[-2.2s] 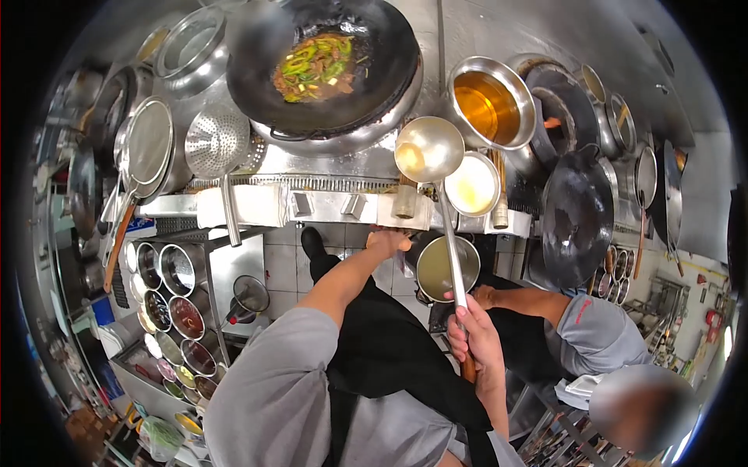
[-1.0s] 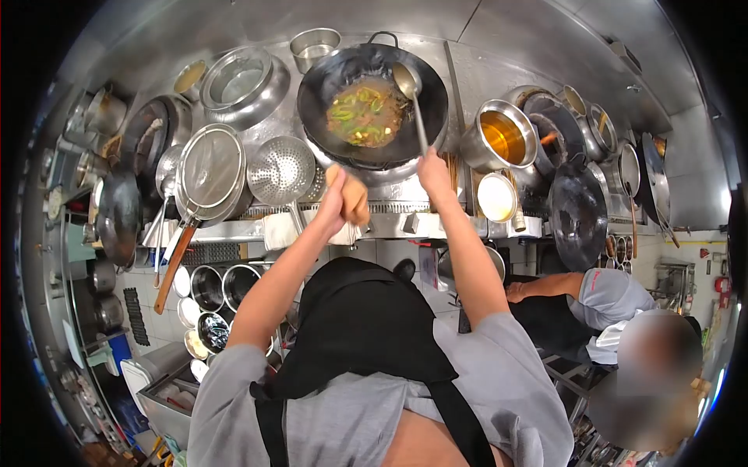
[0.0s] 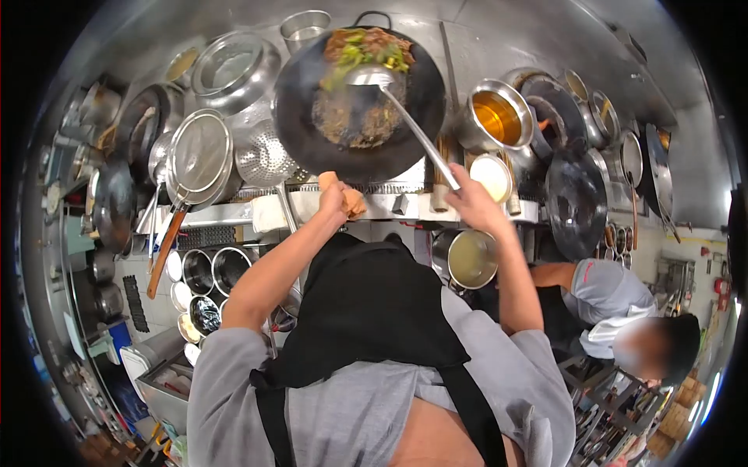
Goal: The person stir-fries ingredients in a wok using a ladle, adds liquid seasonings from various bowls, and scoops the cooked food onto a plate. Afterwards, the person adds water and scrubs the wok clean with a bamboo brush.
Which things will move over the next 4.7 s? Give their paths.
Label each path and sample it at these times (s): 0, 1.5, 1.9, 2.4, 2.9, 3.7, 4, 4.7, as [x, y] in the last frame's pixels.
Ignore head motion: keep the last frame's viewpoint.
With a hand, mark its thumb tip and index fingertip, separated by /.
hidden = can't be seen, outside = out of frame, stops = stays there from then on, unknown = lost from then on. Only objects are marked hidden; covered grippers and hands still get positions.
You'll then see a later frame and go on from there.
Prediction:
black wok: [359, 104] [362, 84] [363, 85] [361, 93] [361, 93] [362, 82] stops
steel ladle with wooden handle: [414, 126] [377, 112] [405, 149] [412, 140] [423, 149] [394, 141] [392, 109] [394, 144]
folded orange cloth: [345, 196] [325, 200] [346, 156] [347, 171] [352, 165] [349, 152] [340, 206] [333, 228]
stir-fried meat and green peppers: [368, 50] [356, 93] [374, 93] [369, 86] [353, 99] [352, 94] [357, 94] [369, 97]
left hand: [347, 182]/[350, 184] [321, 182]/[333, 180] [331, 134]/[347, 141] [349, 160]/[352, 163] [352, 154]/[356, 159] [349, 139]/[356, 148] [340, 185]/[356, 186] [335, 212]/[340, 212]
right hand: [453, 196]/[454, 169] [398, 161]/[402, 153] [462, 208]/[463, 200] [457, 192]/[461, 180] [481, 197]/[481, 184] [397, 185]/[397, 184] [396, 155]/[404, 151] [421, 243]/[417, 223]

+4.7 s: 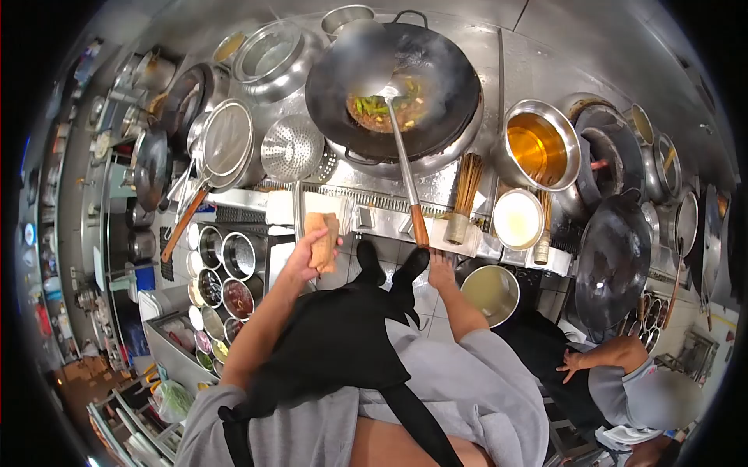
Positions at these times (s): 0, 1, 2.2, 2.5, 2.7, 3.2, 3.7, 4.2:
black wok: [393, 91] [381, 104] [367, 105] [365, 112] [345, 136] [234, 338] [285, 464] outside
steel ladle with wooden handle: [404, 163] [413, 172] [444, 141] [407, 166] [366, 192] [286, 310] [257, 435] [275, 463]
folded orange cloth: [321, 242] [349, 186] [331, 179] [329, 213] [305, 226] [287, 411] outside outside
stir-fried meat and green peppers: [383, 107] [368, 104] [346, 121] [330, 113] [312, 164] [212, 363] outside outside
left hand: [325, 227]/[334, 226] [353, 176]/[357, 177] [335, 163]/[336, 168] [331, 204]/[320, 190] [308, 217]/[309, 219] [281, 409]/[278, 400] outside outside
right hand: [433, 269]/[434, 247] [443, 247]/[448, 234] [439, 194]/[439, 195] [400, 215]/[395, 214] [380, 232]/[365, 235] [330, 368]/[331, 362] [264, 445]/[272, 445] [266, 461]/[276, 462]

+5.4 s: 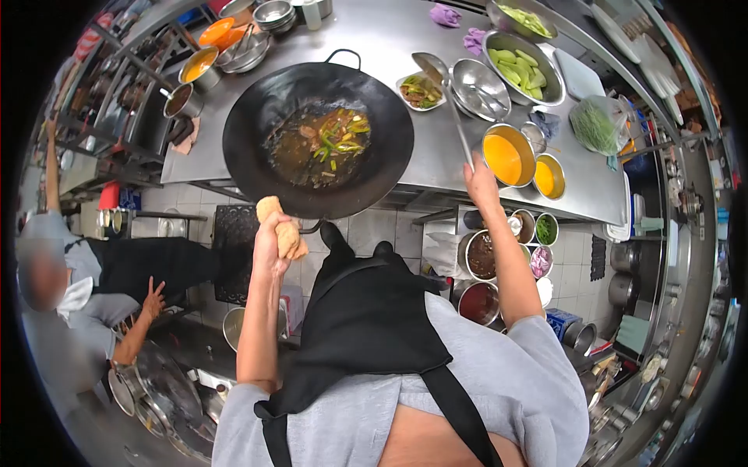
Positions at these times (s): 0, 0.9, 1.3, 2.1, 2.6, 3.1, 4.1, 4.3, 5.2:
black wok: [318, 140] [332, 131] [323, 147] [305, 131] [310, 105] [321, 127] [309, 103] [320, 102] [323, 107]
steel ladle with wooden handle: [456, 125] [358, 178] [428, 140] [445, 121] [340, 161] [395, 135] [401, 139] [353, 156] [338, 182]
folded orange cloth: [282, 229] [299, 208] [281, 231] [265, 207] [281, 181] [266, 203] [273, 184] stops
stir-fried meat and green peppers: [327, 140] [343, 132] [351, 156] [341, 144] [424, 91] stops
left hand: [285, 215]/[286, 216] [302, 194]/[301, 192] [285, 217]/[286, 217] [268, 194]/[269, 193] [285, 169]/[279, 162] [272, 193]/[275, 194] [278, 172]/[274, 164] [281, 167]/[277, 161] [285, 168]/[279, 164]
right hand: [467, 164]/[474, 153] [390, 209]/[367, 212] [454, 171]/[433, 170] [449, 160]/[447, 161] [362, 202]/[349, 202] [436, 179]/[412, 179] [410, 186]/[409, 182] [382, 194]/[364, 194] [386, 234]/[363, 239]

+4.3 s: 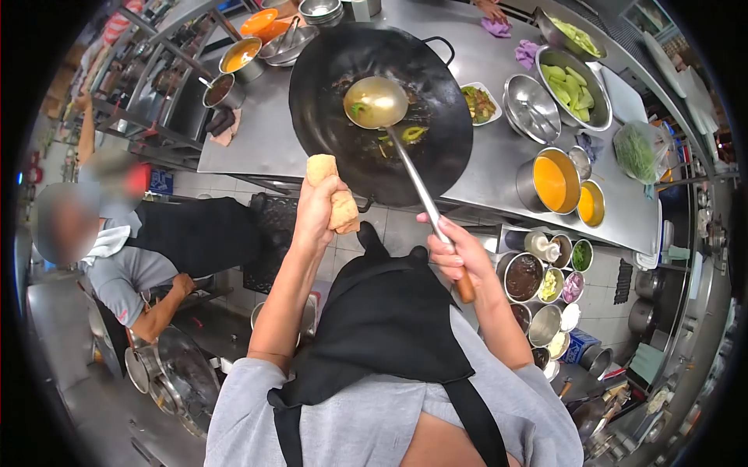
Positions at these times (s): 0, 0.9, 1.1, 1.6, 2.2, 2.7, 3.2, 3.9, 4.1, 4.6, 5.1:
black wok: [381, 114] [384, 121] [391, 135] [363, 142] [418, 119] [489, 370] outside outside stops
steel ladle with wooden handle: [415, 177] [404, 209] [412, 217] [497, 152] [495, 185] [458, 419] outside outside stops
folded orange cloth: [333, 194] [336, 197] [334, 208] [300, 226] [316, 161] [423, 322] outside [369, 464] [371, 466] [427, 455] [430, 451]
left hand: [340, 183]/[335, 175] [345, 185]/[338, 180] [342, 196]/[338, 194] [304, 213]/[306, 208] [326, 158]/[332, 155] [426, 337]/[444, 325] outside outside/[367, 465] outside [418, 464]/[428, 455] [421, 460]/[430, 452]
right hand: [443, 222]/[424, 219] [448, 268]/[424, 269] [469, 272]/[442, 272] [499, 195]/[506, 189] [474, 257]/[473, 242] [384, 430]/[398, 422] outside outside outside outside outside

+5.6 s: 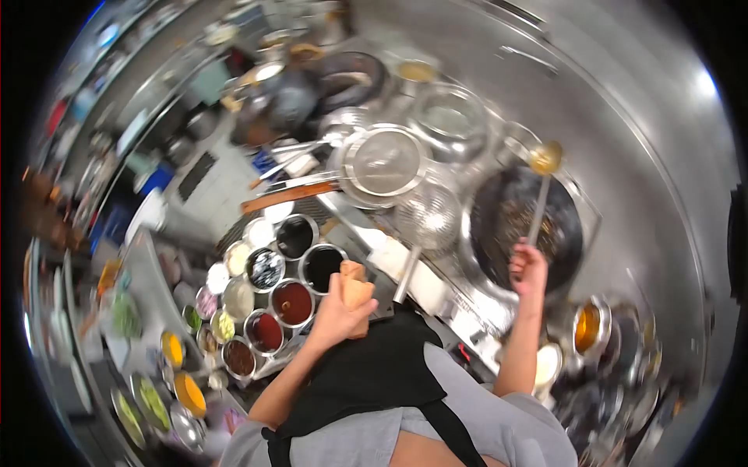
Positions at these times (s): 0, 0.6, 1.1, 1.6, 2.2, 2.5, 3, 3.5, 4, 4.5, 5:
steel ladle with wooden handle: [540, 204] [507, 136] [520, 164] [539, 209] [541, 172] [478, 146] [496, 172] [492, 250] [482, 266] [491, 246] [463, 242]
folded orange cloth: [355, 297] [352, 321] [354, 327] [349, 304] [384, 303] [379, 304] [437, 189] [493, 252] [478, 330] [496, 304] [464, 319]
left hand: [376, 303]/[352, 284] [374, 329]/[341, 320] [371, 338]/[340, 324] [369, 322]/[348, 294] [400, 317]/[384, 285] [399, 307]/[386, 285] [446, 174]/[461, 182] [502, 243]/[506, 257] [487, 343]/[483, 322] [510, 307]/[501, 295] [464, 330]/[463, 309]
right hand: [526, 245]/[525, 239] [481, 159]/[482, 163] [479, 149]/[484, 151] [552, 251]/[550, 250] [534, 221]/[533, 218] [479, 165]/[480, 167] [501, 201]/[501, 196] [466, 338]/[462, 344] [457, 357]/[456, 356] [462, 371]/[467, 363] [460, 370]/[470, 354]

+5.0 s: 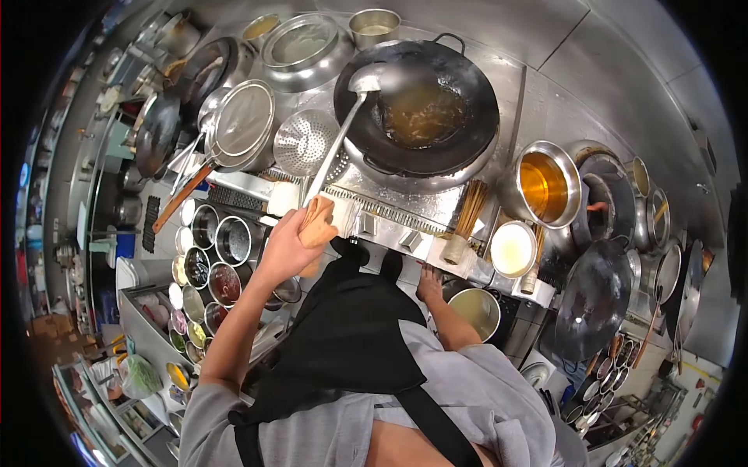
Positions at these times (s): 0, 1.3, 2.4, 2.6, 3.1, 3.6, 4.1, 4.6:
black wok: [416, 107] [416, 107] [416, 106] [418, 107] [416, 107] [407, 113] [427, 89] [475, 83]
steel ladle with wooden handle: [334, 149] [322, 199] stops
folded orange cloth: [316, 230] [339, 250] [377, 169] [380, 171] [377, 171] [348, 180] [381, 127] [429, 162]
bamboo wok brush: [465, 222] [473, 193] [420, 141] [443, 84] [448, 97] [469, 159] [451, 171] [488, 161]
left hand: [321, 241]/[311, 219] [345, 257]/[328, 244] [383, 161]/[366, 162] [382, 164]/[368, 161] [382, 161]/[360, 162] [358, 173]/[330, 164] [400, 135]/[356, 111] [432, 184]/[407, 156]
right hand: [422, 284]/[426, 262] [451, 224]/[470, 208] [434, 153]/[431, 139] [442, 104]/[446, 100] [445, 109]/[450, 104] [480, 176]/[480, 171] [459, 202]/[470, 181] [474, 170]/[473, 159]

